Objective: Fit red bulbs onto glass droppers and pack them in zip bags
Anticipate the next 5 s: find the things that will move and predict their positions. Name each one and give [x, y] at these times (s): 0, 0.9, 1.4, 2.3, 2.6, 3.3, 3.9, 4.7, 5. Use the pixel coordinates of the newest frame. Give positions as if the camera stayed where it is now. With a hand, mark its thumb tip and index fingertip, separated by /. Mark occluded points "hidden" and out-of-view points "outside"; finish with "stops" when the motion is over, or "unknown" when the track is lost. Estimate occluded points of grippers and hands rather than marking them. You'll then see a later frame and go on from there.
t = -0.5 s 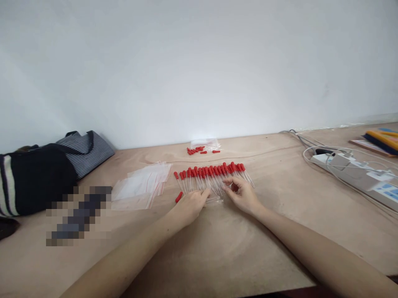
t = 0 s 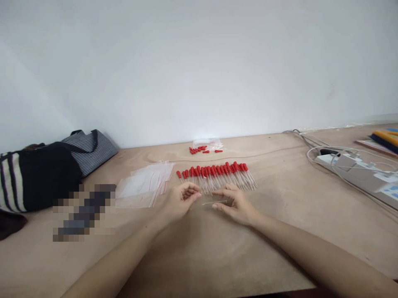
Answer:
red rubber bulb: hidden [192, 199] [203, 201] [203, 204] [205, 206] [207, 205] [208, 206] [148, 171] [167, 169]
glass dropper tube: [208, 195] [221, 189] [214, 200] [212, 204] [214, 206] [214, 206] [214, 206] [167, 177] [173, 185]
left hand: [200, 195]/[199, 193] [192, 202]/[196, 199] [205, 203]/[207, 202] [207, 206]/[207, 208] [208, 207]/[209, 210] [211, 207]/[211, 206] [210, 206]/[211, 208] [157, 170]/[151, 172] [175, 172]/[169, 167]
right hand: [213, 208]/[211, 196] [224, 192]/[216, 189] [222, 202]/[212, 198] [223, 206]/[213, 205] [220, 207]/[214, 208] [218, 205]/[212, 208] [219, 206]/[213, 207] [224, 197]/[218, 190] [222, 198]/[217, 192]

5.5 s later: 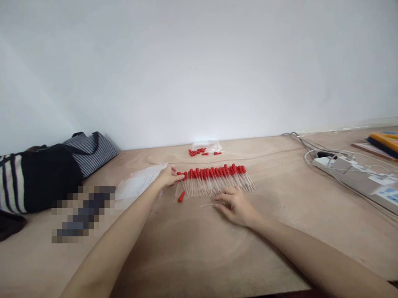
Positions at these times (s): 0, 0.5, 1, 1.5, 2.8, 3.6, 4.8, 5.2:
red rubber bulb: [181, 197] [181, 194] [195, 192] [202, 196] [202, 197] [203, 202] [188, 188] [184, 171]
glass dropper tube: [210, 206] [210, 205] [219, 189] [231, 183] [213, 195] [213, 200] [200, 198] [177, 193]
left hand: [185, 177]/[177, 172] [186, 196]/[180, 198] [196, 195]/[196, 195] [205, 200]/[207, 198] [206, 200]/[209, 197] [208, 203]/[209, 204] [195, 190]/[194, 190] [189, 175]/[186, 168]
right hand: [218, 206]/[214, 202] [216, 205]/[217, 205] [226, 190]/[220, 189] [231, 187]/[226, 181] [221, 199]/[211, 195] [219, 201]/[211, 203] [209, 208]/[202, 202] [220, 197]/[215, 192]

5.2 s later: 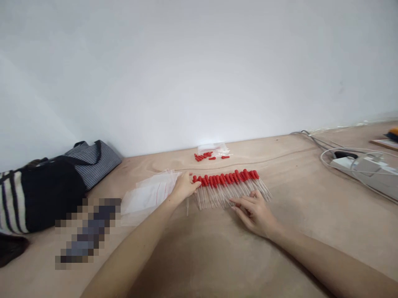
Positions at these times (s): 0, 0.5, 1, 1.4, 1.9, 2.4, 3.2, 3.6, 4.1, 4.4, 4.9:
red rubber bulb: [193, 179] [187, 186] stops
clear zip bag: hidden hidden [156, 206] [156, 206] [154, 208] [195, 240] [209, 240] [209, 238] [210, 238] [210, 237] [208, 235]
left hand: [199, 183]/[195, 175] [205, 208]/[206, 203] [216, 256]/[225, 231] [165, 209]/[158, 211] [162, 206]/[159, 207] [213, 230]/[206, 248] [235, 256]/[229, 216] [237, 261]/[228, 215] [235, 252]/[225, 213] [228, 243]/[223, 210] [224, 244]/[220, 211]
right hand: [236, 208]/[230, 203] [236, 217]/[229, 214] [246, 251]/[227, 225] [243, 245]/[227, 224] [243, 246]/[227, 224] [243, 239]/[230, 223] [240, 238]/[229, 227] [240, 254]/[227, 242] [242, 263]/[223, 224] [242, 269]/[220, 234] [240, 248]/[226, 227]

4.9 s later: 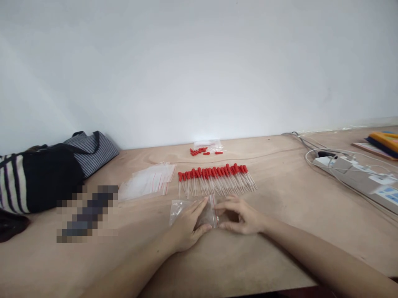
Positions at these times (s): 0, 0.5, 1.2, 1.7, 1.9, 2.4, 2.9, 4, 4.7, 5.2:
clear zip bag: [194, 213] [192, 213] [193, 214] [194, 214] [193, 214] [194, 213] [197, 213] [201, 214] [201, 211] [202, 205]
glass dropper with red bulb: hidden [221, 177] [226, 171] [221, 196] [222, 198] [223, 200] [211, 217] [204, 218] [203, 213] [202, 207]
glass dropper with red bulb: hidden hidden hidden hidden hidden hidden hidden hidden [215, 176] [239, 184]
left hand: [209, 226]/[209, 198] [206, 225]/[207, 197] [208, 226]/[208, 199] [209, 225]/[208, 198] [209, 225]/[208, 198] [209, 225]/[209, 198] [213, 224]/[214, 198] [193, 228]/[200, 209] [194, 226]/[201, 214] [196, 217]/[200, 206]
right hand: [222, 228]/[212, 210] [215, 182]/[220, 184] [224, 181]/[225, 178] [220, 195]/[222, 195] [223, 196]/[227, 197] [224, 198]/[227, 193] [216, 219]/[221, 214] [219, 213]/[221, 208] [209, 177]/[214, 178] [236, 182]/[242, 168]

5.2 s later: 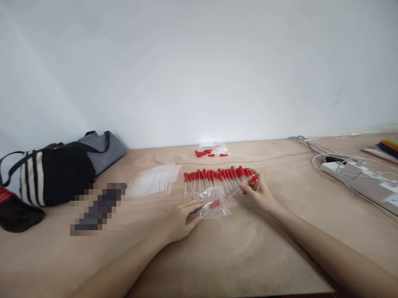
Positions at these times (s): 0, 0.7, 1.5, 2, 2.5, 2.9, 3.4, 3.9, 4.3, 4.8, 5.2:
clear zip bag: [208, 205] [208, 201] [208, 195] [208, 191] [209, 198] stops
glass dropper with red bulb: [208, 207] [209, 203] [213, 196] [211, 191] [211, 202] stops
glass dropper with red bulb: [245, 185] [221, 200] [217, 193] [214, 188] [213, 197] stops
glass dropper with red bulb: hidden hidden hidden hidden hidden [183, 178] [201, 178] [234, 181] [245, 179] [232, 185] [217, 192]
left hand: [202, 217]/[206, 206] [204, 212]/[208, 202] [206, 203]/[214, 193] [205, 195]/[210, 185] [206, 208]/[210, 190] [186, 182]/[181, 185] [193, 184]/[190, 187] [203, 205]/[204, 188] [202, 207]/[204, 193] stops
right hand: [242, 184]/[248, 170] [226, 203]/[227, 200] [226, 196]/[228, 197] [224, 188]/[226, 190] [221, 201]/[227, 203] [233, 186]/[233, 188] [231, 187]/[227, 179] [242, 178]/[243, 178] [250, 177]/[252, 178] [237, 182]/[239, 184] [224, 190]/[223, 186]

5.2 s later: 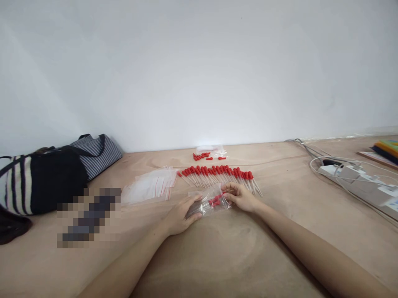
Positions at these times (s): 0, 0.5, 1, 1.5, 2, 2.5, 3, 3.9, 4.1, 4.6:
glass dropper with red bulb: [216, 198] [208, 201] stops
glass dropper with red bulb: [185, 180] [185, 180] [185, 180] [186, 181] [185, 178] [215, 191] [239, 182] [220, 199] [213, 202] [211, 203]
left hand: [200, 215]/[204, 196] [199, 215]/[203, 197] [199, 214]/[202, 198] [187, 181]/[186, 181] [186, 184]/[183, 179] [204, 201]/[202, 200] [200, 206]/[203, 197] [202, 214]/[206, 198] stops
right hand: [222, 196]/[222, 191] [216, 195]/[217, 193] [221, 198]/[220, 199] [226, 193]/[227, 192] [226, 194]/[227, 193] [225, 190]/[221, 184] [249, 171]/[248, 173] [229, 193]/[231, 193] [221, 199]/[222, 197] [218, 204]/[220, 201]

